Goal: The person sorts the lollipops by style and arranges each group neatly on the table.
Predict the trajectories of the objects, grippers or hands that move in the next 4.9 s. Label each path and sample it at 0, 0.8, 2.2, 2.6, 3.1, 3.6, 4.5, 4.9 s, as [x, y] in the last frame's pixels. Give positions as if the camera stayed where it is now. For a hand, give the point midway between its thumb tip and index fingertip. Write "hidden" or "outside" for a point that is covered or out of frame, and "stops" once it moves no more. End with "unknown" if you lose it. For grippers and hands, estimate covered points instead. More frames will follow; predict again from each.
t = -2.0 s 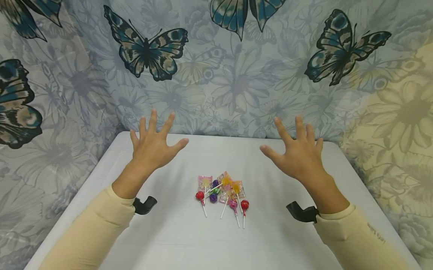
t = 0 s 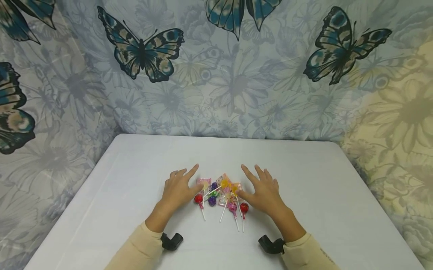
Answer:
flat yellow lollipop in pink wrapper: [204, 185] [204, 185] [202, 174] [197, 162] [192, 153] stops
left hand: [205, 175] [209, 182] [202, 173] [196, 161] [191, 152] stops
right hand: [246, 179] [240, 188] [239, 193] stops

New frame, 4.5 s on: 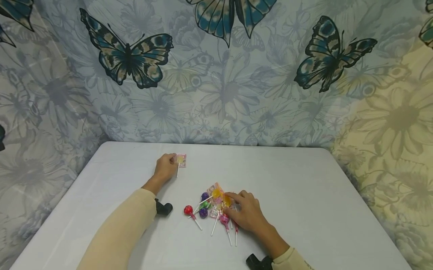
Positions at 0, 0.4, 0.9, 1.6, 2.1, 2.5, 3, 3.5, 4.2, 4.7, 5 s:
flat orange lollipop in square wrapper: [228, 202] [228, 202] [227, 200] [227, 199] [229, 198] [229, 194] [233, 187] [228, 168] [214, 149] [205, 150] [201, 154]
right hand: [230, 203] [230, 204] [231, 203] [234, 202] [235, 200] [236, 196] [240, 188] [236, 169] [220, 147] [211, 149] [207, 153]

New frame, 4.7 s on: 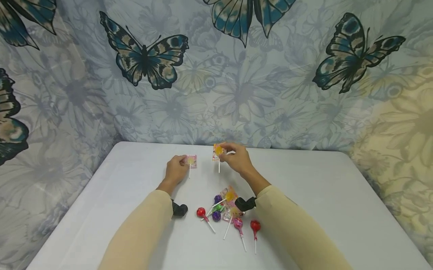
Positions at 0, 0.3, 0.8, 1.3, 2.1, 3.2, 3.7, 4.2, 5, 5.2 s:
flat orange lollipop in square wrapper: [219, 152] [213, 156] [212, 162] stops
right hand: [224, 151] [220, 155] [218, 162] [218, 162] [218, 161] [234, 156] [245, 171] [247, 190] [243, 206] [242, 207]

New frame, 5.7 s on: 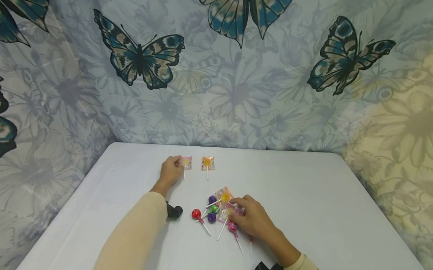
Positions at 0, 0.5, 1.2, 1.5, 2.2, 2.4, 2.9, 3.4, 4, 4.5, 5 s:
flat yellow lollipop in pink wrapper: [228, 214] [228, 214] [228, 214] [226, 217] [228, 213] [228, 211] [227, 209] [229, 203] [232, 194] [240, 172] [238, 158]
right hand: [235, 211] [235, 212] [234, 212] [239, 210] [241, 207] [237, 210] [237, 209] [237, 202] [244, 192] [251, 169] [248, 155]

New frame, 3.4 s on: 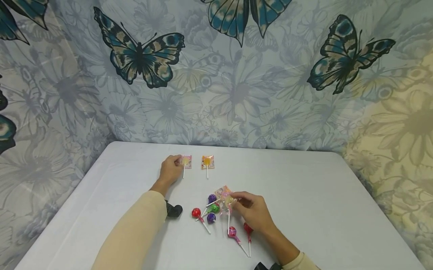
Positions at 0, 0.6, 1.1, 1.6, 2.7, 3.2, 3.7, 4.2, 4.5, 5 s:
flat yellow lollipop in pink wrapper: [229, 202] [233, 193] [240, 171] [238, 157] [229, 158] [228, 163] stops
right hand: [237, 201] [244, 191] [251, 168] [249, 154] [238, 155] [237, 160] [237, 162] [235, 163] [235, 162] [238, 157]

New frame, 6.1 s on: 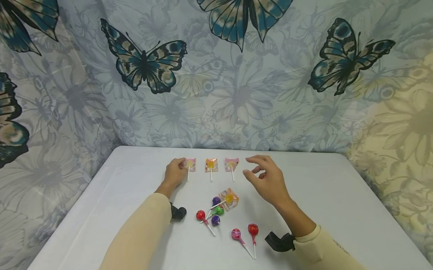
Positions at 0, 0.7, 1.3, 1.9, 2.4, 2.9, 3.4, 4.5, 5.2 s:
flat orange lollipop in square wrapper: [229, 199] [229, 199] [229, 199] [228, 198] [230, 199] [231, 198] [236, 194] [236, 192] [242, 181]
right hand: [251, 167] [245, 181] [234, 195] [232, 202] [238, 200] [242, 199] [248, 192] [245, 192] [250, 179]

